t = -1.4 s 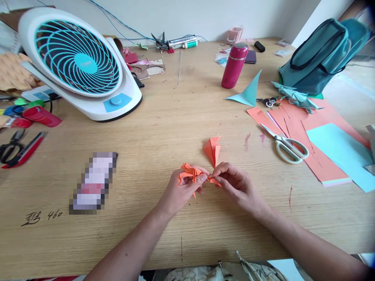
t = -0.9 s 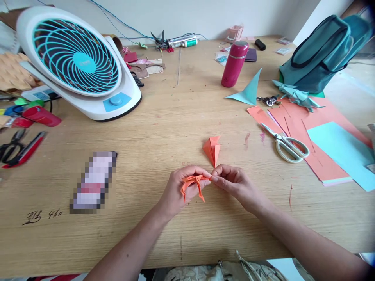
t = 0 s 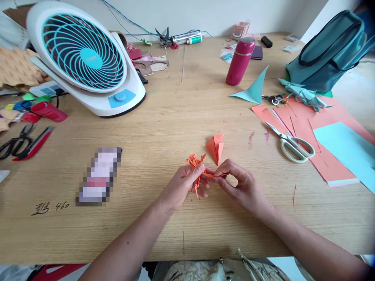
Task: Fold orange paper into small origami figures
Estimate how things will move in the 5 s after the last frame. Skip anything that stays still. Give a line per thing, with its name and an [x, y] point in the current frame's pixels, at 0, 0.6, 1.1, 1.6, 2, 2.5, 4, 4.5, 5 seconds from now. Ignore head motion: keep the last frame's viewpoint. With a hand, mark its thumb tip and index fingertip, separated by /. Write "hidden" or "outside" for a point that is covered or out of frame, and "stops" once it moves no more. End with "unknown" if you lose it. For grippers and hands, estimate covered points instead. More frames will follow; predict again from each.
left hand: [207, 166]/[215, 176] [211, 172]/[217, 175] [211, 172]/[215, 175] [209, 172]/[216, 175] [208, 172]/[214, 176] [203, 169]/[210, 177] [213, 175]/[214, 179] stops

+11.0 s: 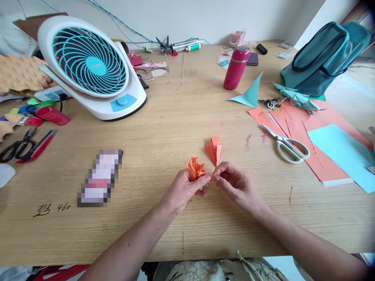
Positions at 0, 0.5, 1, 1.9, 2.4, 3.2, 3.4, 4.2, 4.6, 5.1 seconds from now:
orange origami figure with legs: [196, 169] [200, 169] [202, 173] [198, 183] [203, 191] [198, 172] [196, 172] [196, 171] [196, 173] [203, 189]
left hand: [215, 176]/[210, 181] [214, 178]/[212, 180] [212, 177]/[210, 179] [209, 177]/[213, 175] [211, 183]/[219, 181] [214, 176]/[210, 180] [214, 175]/[211, 181] [214, 175]/[214, 176] [208, 173]/[212, 175] [209, 181]/[219, 178]

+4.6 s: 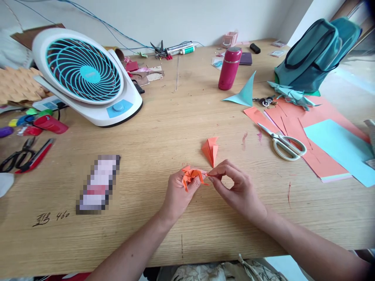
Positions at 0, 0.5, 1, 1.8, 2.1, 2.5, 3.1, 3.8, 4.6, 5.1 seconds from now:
orange origami figure with legs: [192, 176] [199, 191] [202, 191] [192, 173] [191, 171] [190, 174] [191, 173] [189, 173] stops
left hand: [204, 175]/[208, 176] [205, 183]/[215, 179] [207, 184]/[215, 181] [205, 176]/[206, 177] [210, 176]/[207, 181] [210, 177]/[205, 183] [211, 178]/[206, 183] [210, 176]/[206, 181] stops

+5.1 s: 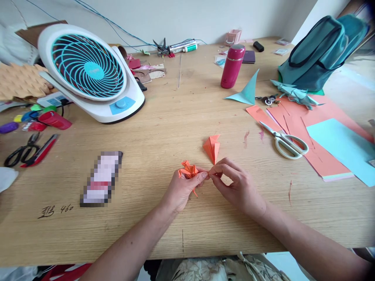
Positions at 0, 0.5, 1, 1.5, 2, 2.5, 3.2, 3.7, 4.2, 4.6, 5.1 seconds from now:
orange origami figure with legs: [189, 171] [188, 170] [189, 168] [197, 175] [195, 181] [206, 182] [205, 165] [200, 163] stops
left hand: [210, 172]/[208, 175] [210, 172]/[207, 176] [210, 172]/[204, 178] [215, 184]/[210, 188] [217, 191]/[218, 191] [201, 181]/[223, 199] [211, 175]/[207, 176] [205, 168]/[201, 173] [203, 170]/[202, 174] [201, 166]/[198, 174] [202, 167]/[198, 173]
right hand: [214, 175]/[210, 178] [211, 174]/[211, 178] [213, 174]/[210, 178] [212, 185]/[213, 180] [215, 176]/[209, 173] [209, 188]/[204, 182] [204, 170]/[209, 167] [209, 171]/[207, 174] [209, 171]/[205, 175] [214, 168]/[210, 173] [212, 179]/[209, 177]

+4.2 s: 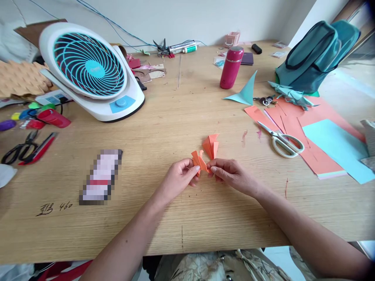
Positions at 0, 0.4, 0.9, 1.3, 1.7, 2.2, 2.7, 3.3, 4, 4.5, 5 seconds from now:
orange origami figure with legs: [200, 162] [197, 160] [198, 161] [199, 161] [198, 158] [200, 160] [202, 161] [199, 160] [199, 160] [197, 159] [193, 157]
left hand: [202, 167]/[201, 172] [200, 164]/[197, 171] [201, 164]/[198, 170] [202, 163]/[199, 172] [201, 163]/[199, 169] [203, 166]/[201, 175] [205, 169]/[203, 177] [197, 168]/[193, 178] [194, 165]/[194, 172] [196, 162]/[195, 168] [195, 160]/[192, 167]
right hand: [208, 168]/[204, 173] [213, 165]/[209, 171] [211, 176]/[208, 175] [210, 173]/[208, 174] [212, 167]/[209, 169] [209, 172]/[207, 172] [206, 169]/[205, 173] [213, 166]/[209, 169] [208, 166]/[205, 169] [202, 163]/[204, 170] [198, 159]/[199, 165]

